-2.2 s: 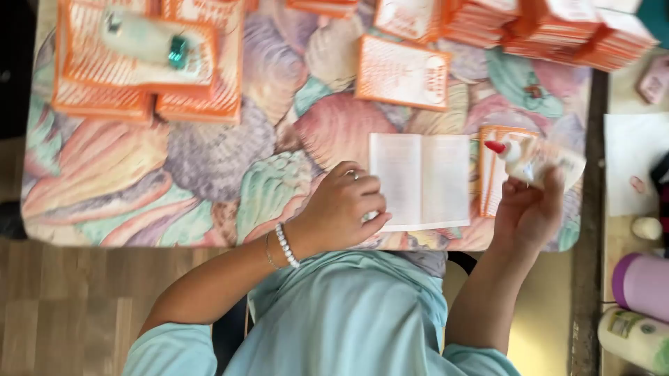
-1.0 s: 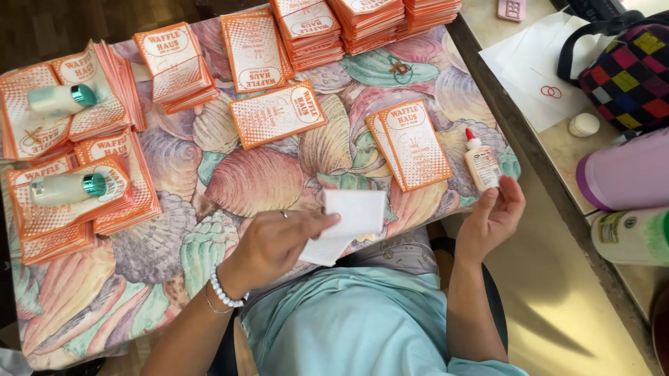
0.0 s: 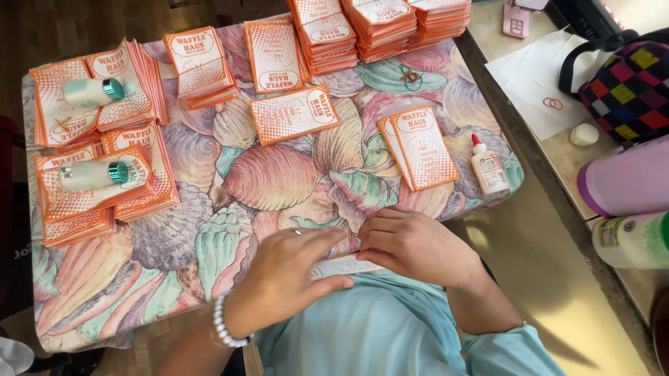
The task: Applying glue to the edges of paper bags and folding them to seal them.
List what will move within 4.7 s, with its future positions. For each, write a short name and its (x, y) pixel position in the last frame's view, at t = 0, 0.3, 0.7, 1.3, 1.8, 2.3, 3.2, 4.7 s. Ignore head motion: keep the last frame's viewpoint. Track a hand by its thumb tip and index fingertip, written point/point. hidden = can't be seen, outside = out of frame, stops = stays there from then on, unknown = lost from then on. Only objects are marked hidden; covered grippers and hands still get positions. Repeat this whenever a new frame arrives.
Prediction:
orange and white paper bag: (347, 266) (382, 229) (382, 230) (383, 235) (385, 229) (380, 224) (372, 230) (343, 227)
left hand: (353, 284)/(346, 235) (353, 232)/(353, 228) (364, 235)/(357, 208) (364, 213)/(365, 207) (356, 211)/(356, 205) (330, 204)/(341, 187) (357, 211)/(355, 208) (312, 205)/(313, 201)
right hand: (356, 256)/(361, 246) (419, 247)/(469, 161) (413, 220)/(455, 170) (418, 211)/(464, 161) (430, 204)/(467, 163) (424, 202)/(455, 164) (388, 194)/(393, 202) (454, 161)/(456, 173)

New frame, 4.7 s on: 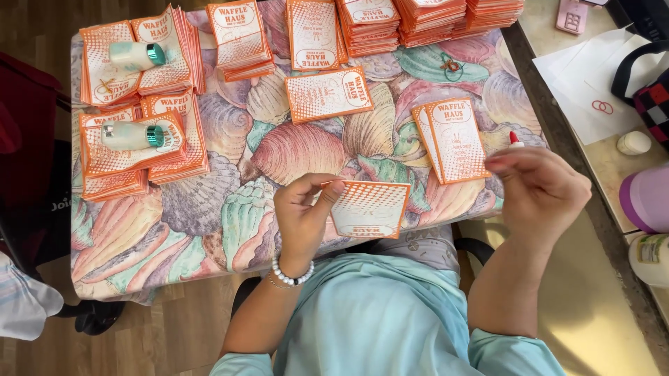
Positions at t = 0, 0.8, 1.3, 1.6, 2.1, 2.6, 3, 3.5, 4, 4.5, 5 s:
orange and white paper bag: (369, 209) (390, 176) (404, 196) (409, 201) (402, 195) (383, 201) (387, 206) (384, 207) (383, 207) (383, 199) (372, 196)
left hand: (340, 183)/(340, 180) (321, 174)/(329, 176) (366, 179)/(367, 172) (361, 181)/(364, 176) (361, 178)/(359, 177) (353, 181)/(352, 179) (336, 182)/(335, 177) (333, 187)/(333, 183) stops
right hand: (493, 152)/(494, 164) (436, 182)/(462, 155) (455, 181)/(485, 151) (461, 180)/(486, 155) (459, 169)/(495, 145) (410, 179)/(415, 183) (440, 200)/(474, 150) (440, 187)/(479, 148) (439, 188)/(477, 147) (459, 175)/(495, 131) (406, 176)/(411, 180)

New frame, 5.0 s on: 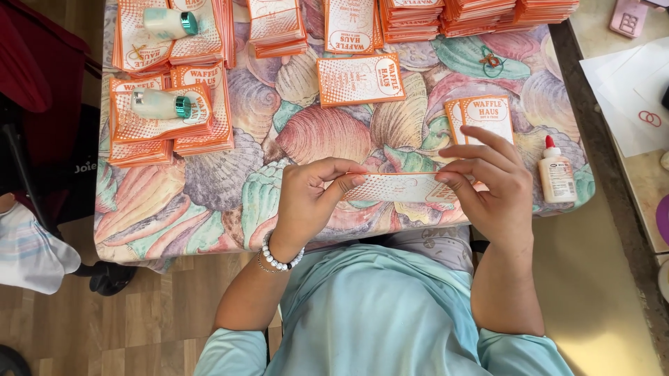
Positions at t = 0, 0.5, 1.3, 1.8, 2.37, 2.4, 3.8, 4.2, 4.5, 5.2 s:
orange and white paper bag: (402, 187) (410, 188) (412, 190) (394, 199) (384, 192) (382, 193) (506, 134) (481, 139) hidden hidden
small stack of orange paper bags: (480, 119) (480, 119) (480, 119) (480, 119) (480, 119) (480, 119) (480, 119) (488, 138) (516, 92) (484, 118)
left hand: (363, 175)/(365, 172) (363, 176)/(360, 175) (383, 176)/(383, 176) (356, 183)/(356, 184) (341, 177)/(339, 176) (340, 179)/(339, 177) (442, 140)/(442, 140) (482, 144)/(462, 127) (470, 129)/(468, 118) (432, 130)/(442, 137)
right hand: (440, 170)/(444, 174) (452, 170)/(456, 177) (416, 187)/(427, 157) (452, 178)/(448, 185) (419, 186)/(445, 135) (415, 180)/(440, 136) (522, 123)/(526, 116) (489, 133)/(511, 121) (495, 132)/(508, 108) (458, 149)/(475, 123)

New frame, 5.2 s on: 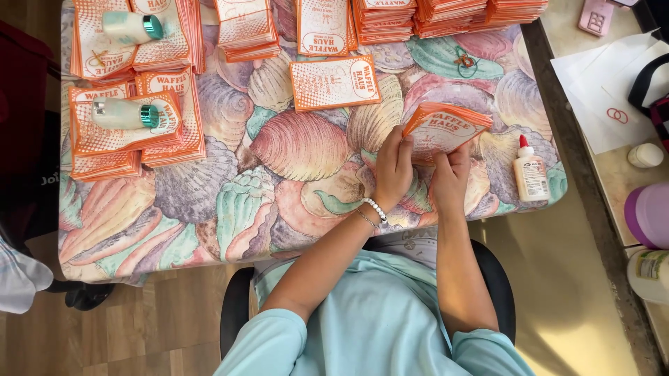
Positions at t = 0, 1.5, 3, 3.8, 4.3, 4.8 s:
small stack of orange paper bags: (444, 132) (408, 187) (412, 181) (397, 165) (440, 71) (435, 69)
left hand: (407, 133)/(417, 140) (376, 170)/(377, 184) (362, 160)/(372, 171) (353, 170)/(357, 172) (297, 138)/(270, 117) (283, 150)/(265, 118)
right hand: (434, 151)/(450, 125) (422, 175)/(422, 175) (425, 182)/(441, 156) (421, 169)/(425, 154) (466, 75)/(471, 66) (348, 112)/(343, 97)

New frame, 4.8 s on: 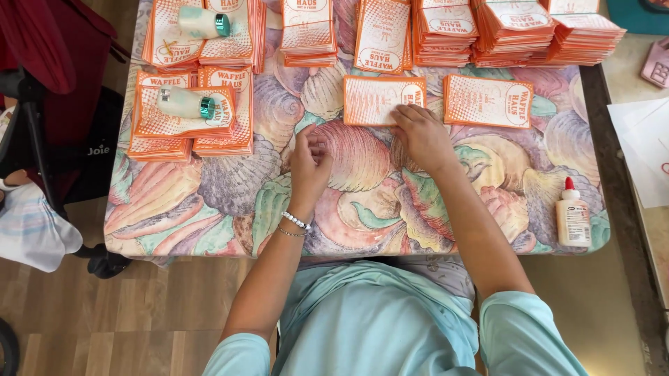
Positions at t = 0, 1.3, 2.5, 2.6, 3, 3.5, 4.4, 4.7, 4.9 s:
orange and white paper bag: hidden (377, 192) (314, 199) (314, 199) (314, 198) (304, 204) (308, 196) stops
orange and white paper bag: hidden (406, 184) (388, 191) (388, 191) (388, 191) (388, 191) (363, 190) stops
orange and white paper bag: hidden (429, 187) (415, 188) (415, 188) (415, 188) (403, 190) (430, 187) (418, 193) (418, 193)
orange and white paper bag: hidden (449, 200) (446, 199) (449, 198) (473, 194) stops
left hand: (325, 158)/(313, 126) (365, 196)/(360, 188) (388, 220)/(383, 185) (389, 222)/(389, 189) (361, 219)/(362, 189) (297, 204)/(305, 177) (358, 230)/(358, 192) stops
right hand: (393, 130)/(391, 115) (440, 205)/(454, 186) (445, 201)/(463, 188) (449, 202)/(472, 181) (426, 204)/(451, 173) (402, 215)/(409, 186) (397, 200)/(412, 178) (413, 199)/(429, 176) (452, 200)/(468, 180)

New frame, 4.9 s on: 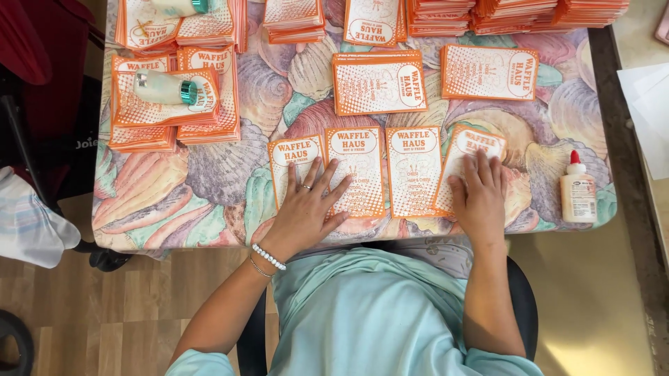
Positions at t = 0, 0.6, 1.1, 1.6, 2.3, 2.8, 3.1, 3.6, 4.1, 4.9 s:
orange and white paper bag: (297, 180) (299, 182) (299, 182) (299, 182) (299, 182) (299, 182) (300, 179) (291, 180) (284, 180) (282, 184)
orange and white paper bag: (470, 172) (464, 168) (464, 168) (464, 168) (464, 168) (464, 168) (467, 170) (463, 171) (463, 171) (455, 169)
orange and white paper bag: hidden (379, 87) (380, 82) (379, 78) (527, 155) stops
left hand: (350, 215)/(353, 178) (384, 226)/(397, 198) (384, 227)/(393, 199) (383, 227)/(391, 199) (401, 226)/(401, 213) (395, 196)/(393, 164) (337, 206)/(323, 165) (305, 199)/(299, 165) (321, 204)/(316, 160) (339, 205)/(340, 167)
right hand: (449, 179)/(466, 157) (419, 159)/(450, 119) (376, 109)/(371, 106) (380, 91)/(373, 91) (566, 165)/(549, 169) (489, 180)/(513, 158) (422, 196)/(434, 163) (353, 213)/(354, 179) (376, 192)/(387, 161) (438, 182)/(458, 156)

